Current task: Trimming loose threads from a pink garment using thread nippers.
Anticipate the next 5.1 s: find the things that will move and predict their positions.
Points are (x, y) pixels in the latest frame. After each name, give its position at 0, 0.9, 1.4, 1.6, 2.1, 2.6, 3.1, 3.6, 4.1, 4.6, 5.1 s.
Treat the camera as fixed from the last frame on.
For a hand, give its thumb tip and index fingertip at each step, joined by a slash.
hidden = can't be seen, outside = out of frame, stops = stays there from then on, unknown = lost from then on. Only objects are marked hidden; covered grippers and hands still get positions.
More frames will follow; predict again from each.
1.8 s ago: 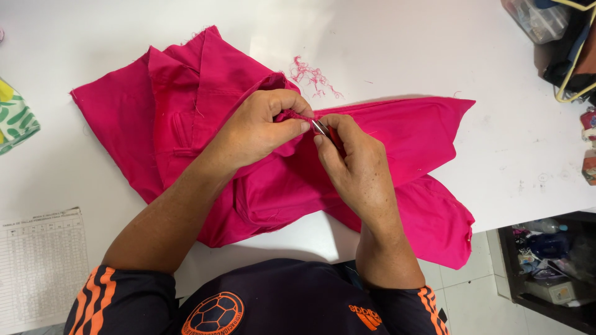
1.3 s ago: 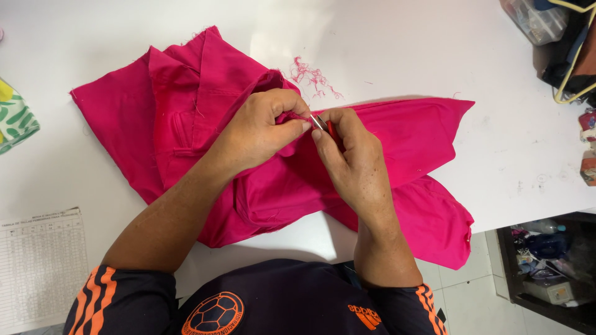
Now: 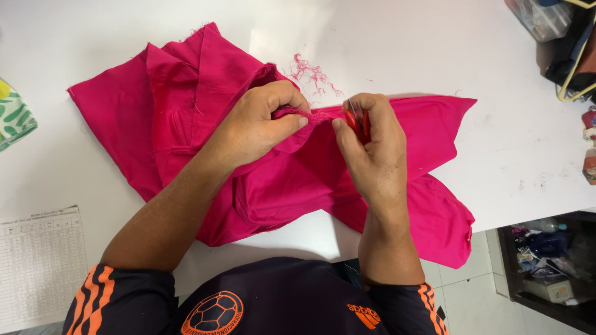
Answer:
red thread nippers: (355, 118) (328, 135) (331, 133) (352, 124) (328, 138) (327, 137) (325, 133) (327, 125) (341, 121) (324, 133) (322, 131)
left hand: (303, 123)/(309, 118) (304, 123)/(312, 123) (306, 125)/(314, 126) (308, 131)/(317, 133) (308, 126)/(315, 122) (306, 125)/(315, 123) (306, 123)/(312, 122) (304, 123)/(309, 124) (297, 118)/(304, 116) (299, 122)/(308, 114) (301, 122)/(309, 114)
right hand: (339, 122)/(347, 109) (319, 142)/(317, 127) (319, 139)/(324, 127) (335, 123)/(340, 112) (317, 144)/(319, 127) (319, 144)/(317, 127) (316, 139)/(315, 126) (314, 132)/(319, 120) (327, 130)/(330, 101) (313, 140)/(314, 125) (311, 136)/(311, 123)

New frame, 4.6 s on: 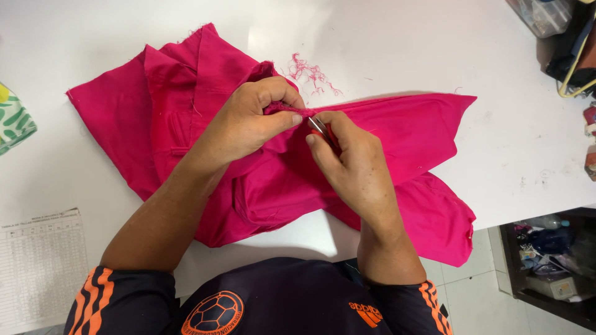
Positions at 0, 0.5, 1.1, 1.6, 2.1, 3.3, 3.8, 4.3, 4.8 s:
red thread nippers: (322, 132) (320, 130) (320, 129) (321, 129) (321, 129) (322, 129) (322, 122) (351, 124) (320, 130)
right hand: (312, 139)/(313, 125) (309, 136)/(309, 123) (310, 135)/(308, 123) (311, 136)/(309, 122) (310, 136)/(308, 122) (311, 134)/(312, 122) (312, 131)/(317, 109) (331, 129)/(337, 112) (310, 135)/(309, 123)

